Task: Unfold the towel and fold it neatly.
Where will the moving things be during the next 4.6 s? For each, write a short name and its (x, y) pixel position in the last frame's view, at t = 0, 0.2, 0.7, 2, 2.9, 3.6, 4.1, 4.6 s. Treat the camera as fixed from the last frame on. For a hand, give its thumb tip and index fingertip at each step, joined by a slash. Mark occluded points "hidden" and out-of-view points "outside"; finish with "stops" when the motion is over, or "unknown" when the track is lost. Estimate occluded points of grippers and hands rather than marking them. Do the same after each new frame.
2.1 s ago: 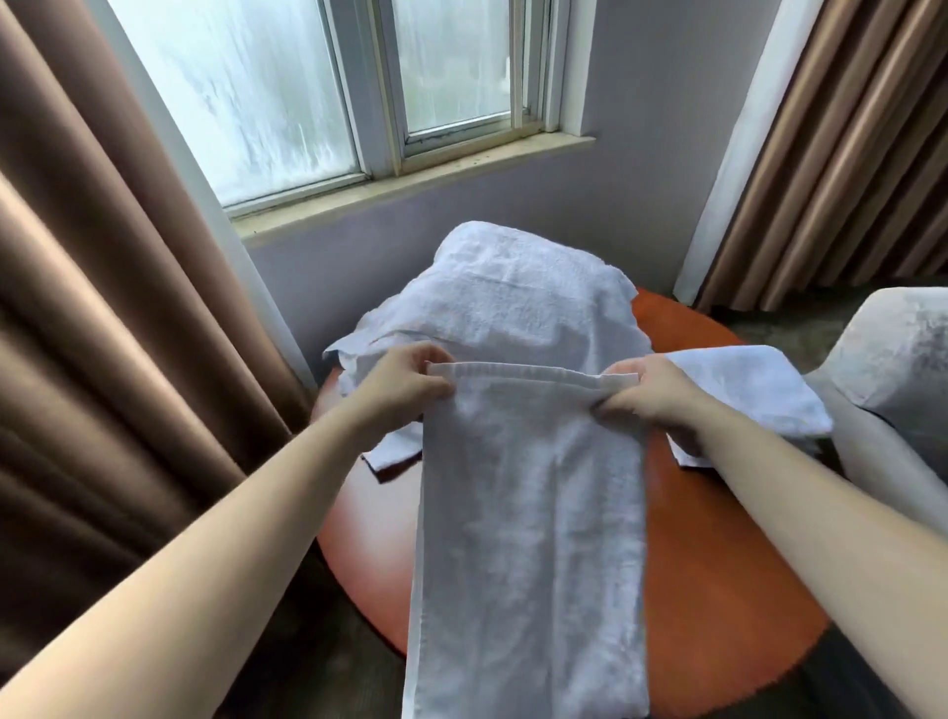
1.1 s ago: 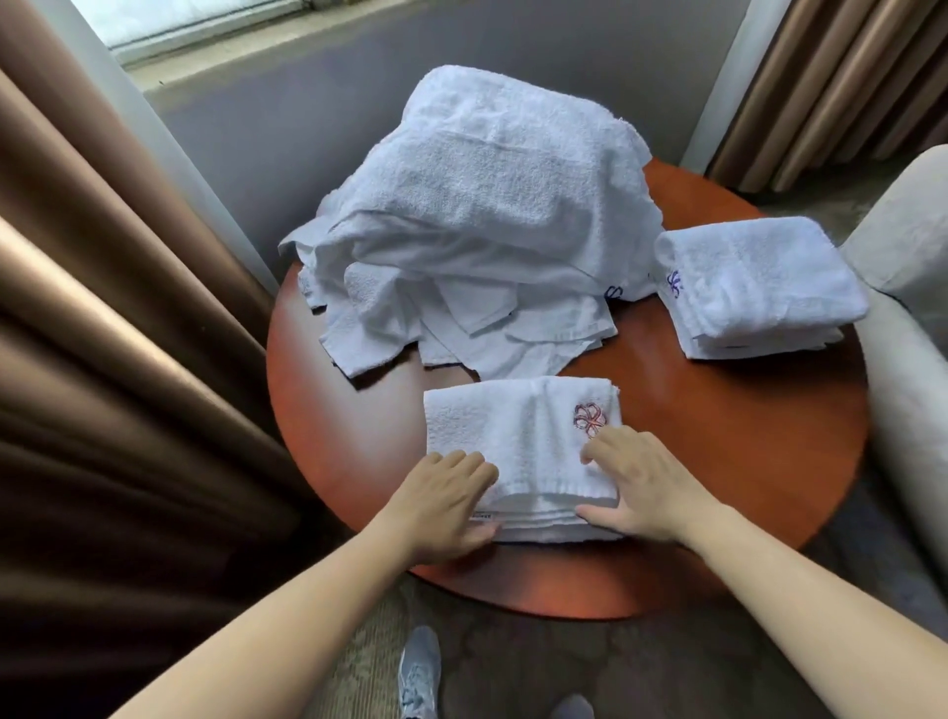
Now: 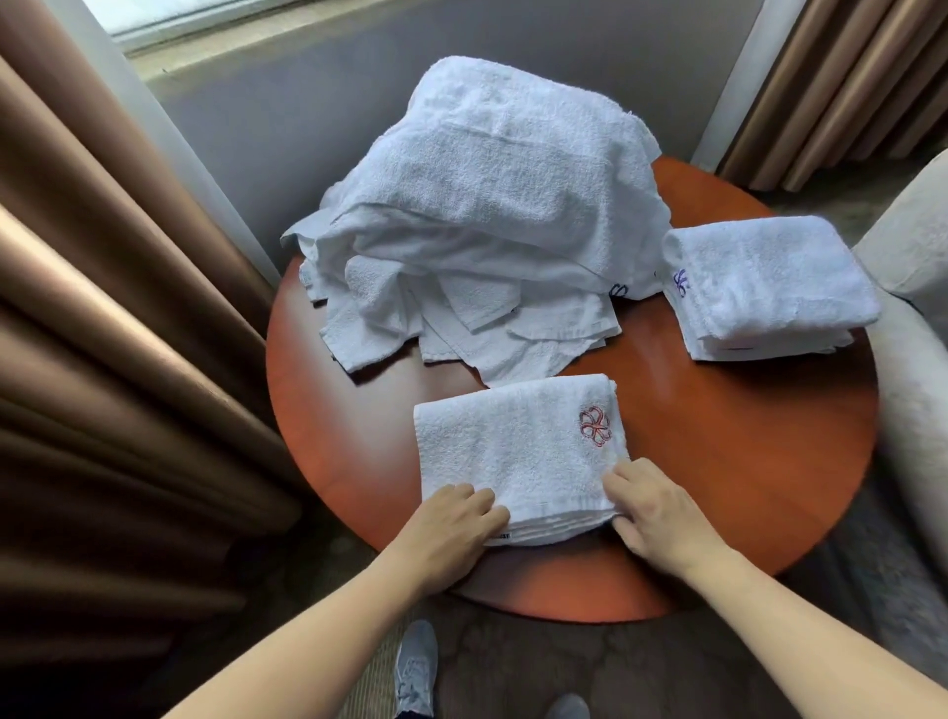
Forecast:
white towel with red flower emblem: (520, 457) (524, 450) (526, 452) (775, 240) (757, 276) (779, 262) stops
white towel with purple emblem: (504, 157) (504, 157) (504, 157) (504, 157) (504, 157) (504, 157) (497, 151) (494, 123)
left hand: (483, 525)/(488, 524) (482, 524)/(476, 530) (485, 455)/(417, 428) (755, 220)/(719, 205) (770, 252)/(739, 223) (556, 239)/(547, 231) (523, 202)/(513, 214) (436, 142)/(430, 129)
right hand: (621, 519)/(617, 500) (615, 512)/(623, 503) (588, 461)/(638, 445) (863, 210)/(853, 212) (798, 236)/(783, 214) (631, 201)/(648, 189) (555, 251)/(587, 221) (614, 204)/(599, 193)

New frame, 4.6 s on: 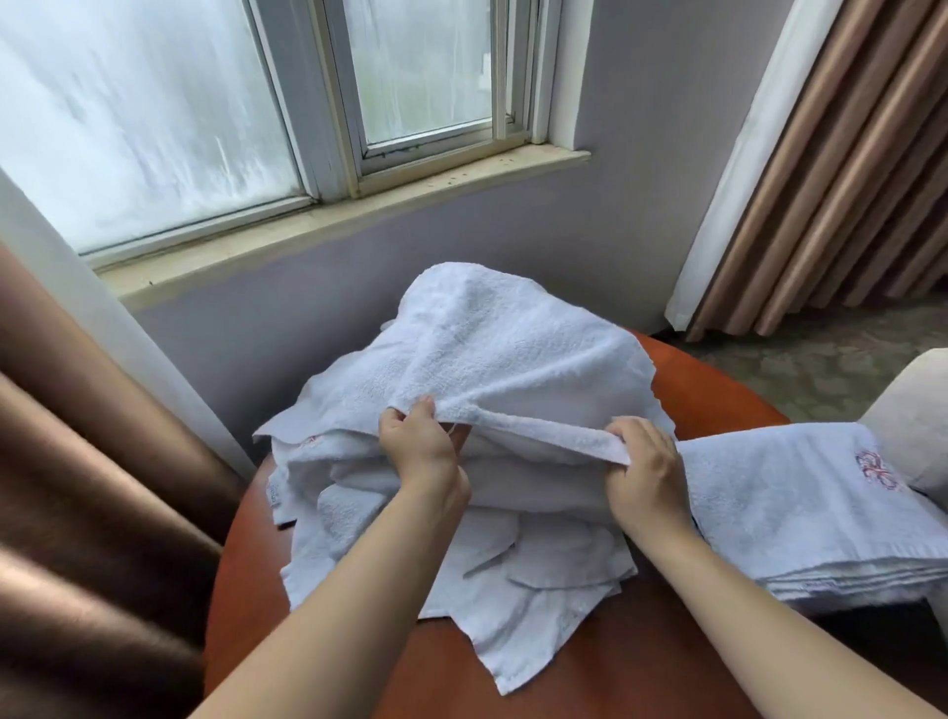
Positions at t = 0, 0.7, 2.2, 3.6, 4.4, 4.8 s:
white towel with purple emblem: (489, 356) (518, 384) (496, 445) (433, 446) (455, 424) (476, 426)
left hand: (427, 396)/(422, 390) (519, 528)/(520, 526) (409, 629)/(420, 574) (450, 492)/(499, 539) (547, 509)/(544, 509) (517, 495)/(517, 484)
right hand: (623, 454)/(606, 440) (619, 541)/(598, 524) (620, 427)/(603, 407) (537, 548)/(472, 540) (524, 575)/(507, 492) (573, 589)/(548, 588)

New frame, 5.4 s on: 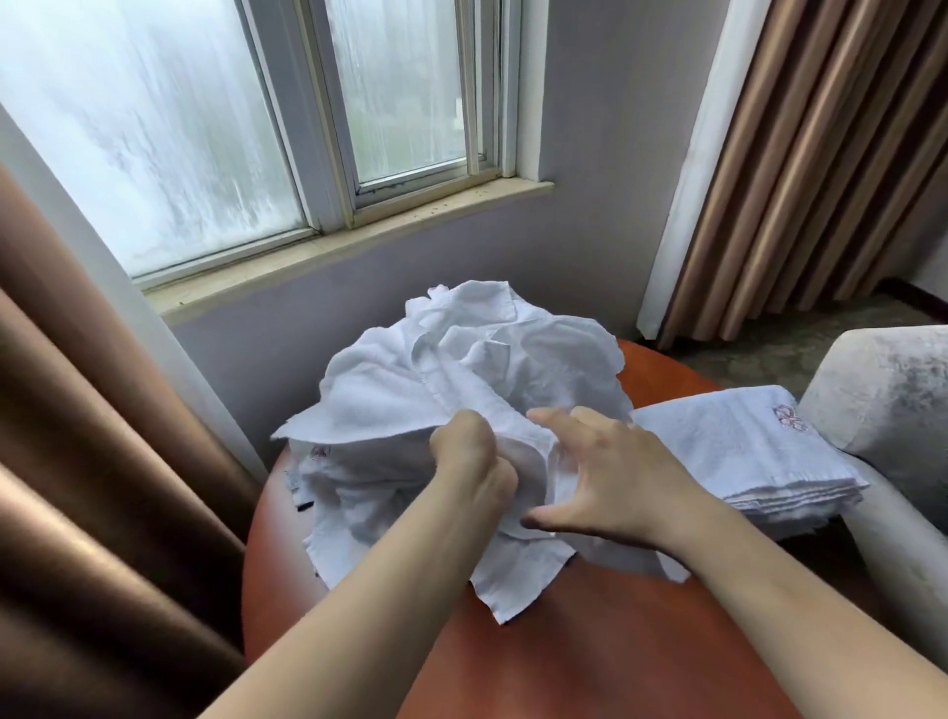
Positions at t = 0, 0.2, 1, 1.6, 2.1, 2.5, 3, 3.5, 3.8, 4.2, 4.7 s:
white towel with purple emblem: (496, 412) (494, 422) (512, 448) (485, 439) (495, 413) (515, 430) (580, 469) (555, 475) (563, 468) (556, 468) (545, 467)
left hand: (477, 434)/(471, 419) (483, 440)/(473, 418) (391, 412)/(343, 432) (450, 390)/(400, 406) (467, 397)/(450, 387) (471, 362)/(448, 375) (546, 414)/(517, 331) (534, 409)/(500, 387) (478, 463)/(475, 422) (456, 435)/(454, 408) (489, 427)/(440, 402)
right hand: (516, 514)/(518, 405) (534, 453)/(533, 444) (670, 476)/(663, 474) (472, 506)/(481, 403) (497, 426)/(509, 427) (542, 394)/(549, 392) (535, 361)/(538, 365) (551, 378)/(564, 383) (570, 373)/(584, 385) (577, 379)/(586, 378) (573, 364)/(566, 361)

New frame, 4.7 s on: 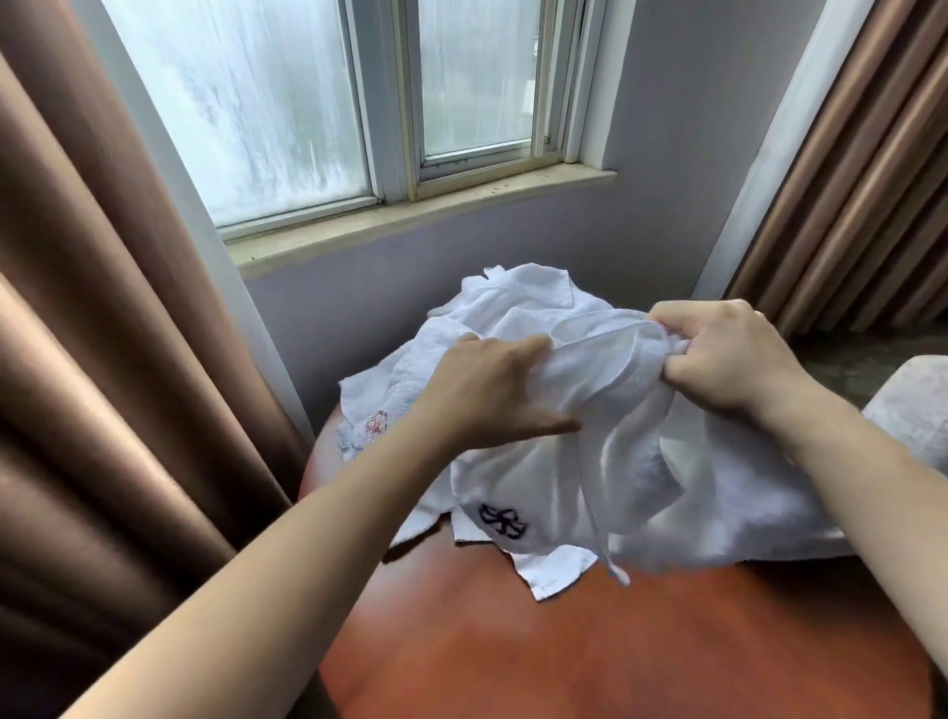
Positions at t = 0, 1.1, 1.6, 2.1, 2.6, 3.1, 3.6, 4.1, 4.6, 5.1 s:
white towel with purple emblem: (630, 452) (673, 443) (672, 459) (658, 454) (597, 515) (567, 495) (558, 505) (557, 498) (542, 480) (539, 498)
left hand: (573, 407)/(528, 377) (583, 434)/(559, 442) (514, 419)/(508, 414) (468, 370)/(480, 367) (415, 348)/(421, 355) (423, 350)/(429, 377) (553, 378)/(538, 394) (544, 366)/(533, 378) (511, 388)/(523, 390) (525, 368)/(537, 376)
right hand: (673, 353)/(658, 350) (697, 330)/(690, 333) (693, 387)/(715, 393) (683, 415)/(705, 417) (698, 412)/(720, 412) (678, 349)/(683, 380) (558, 358)/(564, 374) (542, 366)/(541, 380) (579, 360)/(562, 366) (536, 391)/(530, 404)

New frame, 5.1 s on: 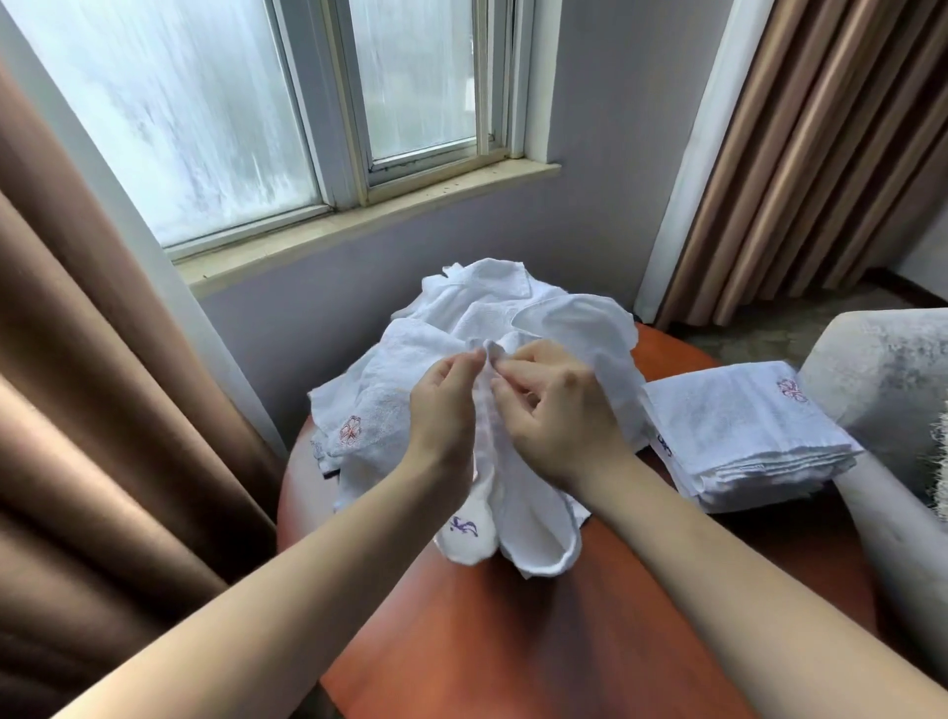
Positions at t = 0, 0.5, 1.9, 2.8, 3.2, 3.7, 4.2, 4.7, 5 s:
white towel with purple emblem: (511, 474) (470, 472) (418, 513) (471, 508) (455, 509) (467, 509) (504, 495) (495, 573) (507, 578)
left hand: (487, 355)/(499, 361) (512, 382)/(533, 378) (387, 379)/(404, 369) (362, 403)/(375, 394) (395, 398)/(414, 390) (379, 420)/(384, 419) (369, 521)/(367, 514) (416, 651)/(383, 646) (472, 560)/(490, 536)
right hand: (498, 374)/(495, 389) (528, 469)/(510, 377) (526, 549)/(560, 537) (597, 486)/(611, 506) (591, 531)/(588, 527) (616, 508)/(600, 507) (644, 518)/(641, 507) (642, 622)/(629, 603) (617, 567)/(607, 580)

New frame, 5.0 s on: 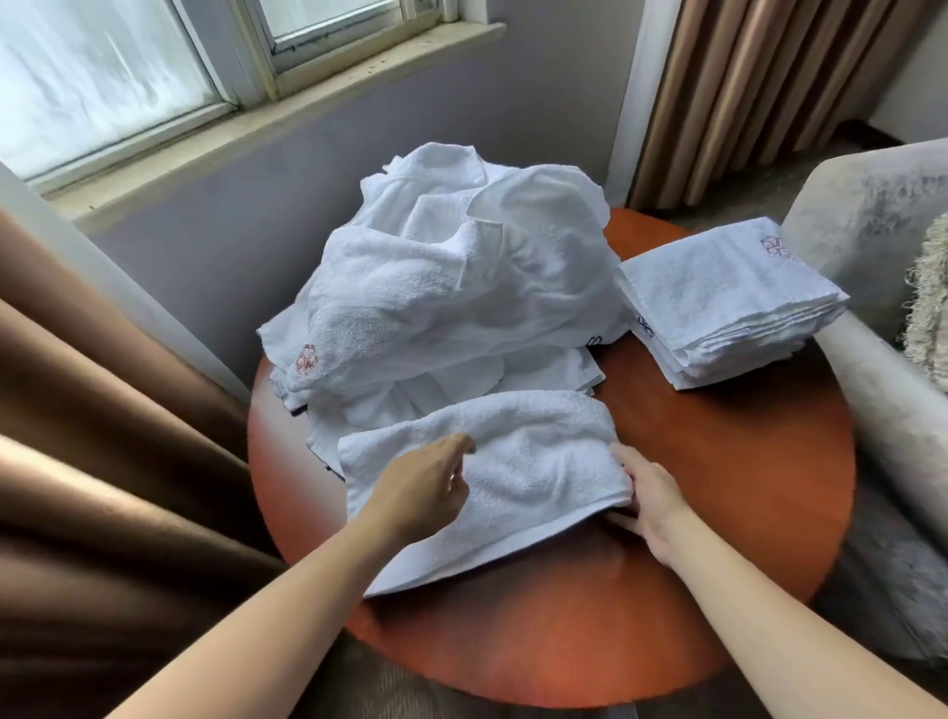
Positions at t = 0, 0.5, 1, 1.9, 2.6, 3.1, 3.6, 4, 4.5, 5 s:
white towel with purple emblem: (496, 482) (524, 488) (543, 477) (599, 360) (579, 331) (542, 323) (551, 301) (537, 328) (533, 322) (523, 312)
left hand: (456, 470)/(472, 445) (598, 393)/(583, 350) (544, 354)/(537, 352) (501, 238)/(509, 245) (515, 226)/(548, 222) (461, 216)/(474, 184) (474, 192)/(445, 147) (492, 210)/(453, 151) (444, 150)/(460, 153) (478, 203)/(462, 159)
right hand: (606, 453)/(597, 467) (617, 438)/(617, 421) (642, 404)/(630, 385) (650, 264)/(645, 229) (630, 184)/(642, 130) (621, 202)/(629, 159) (628, 166)/(632, 116) (622, 166)/(681, 158) (634, 165)/(648, 155) (634, 187)/(642, 186)

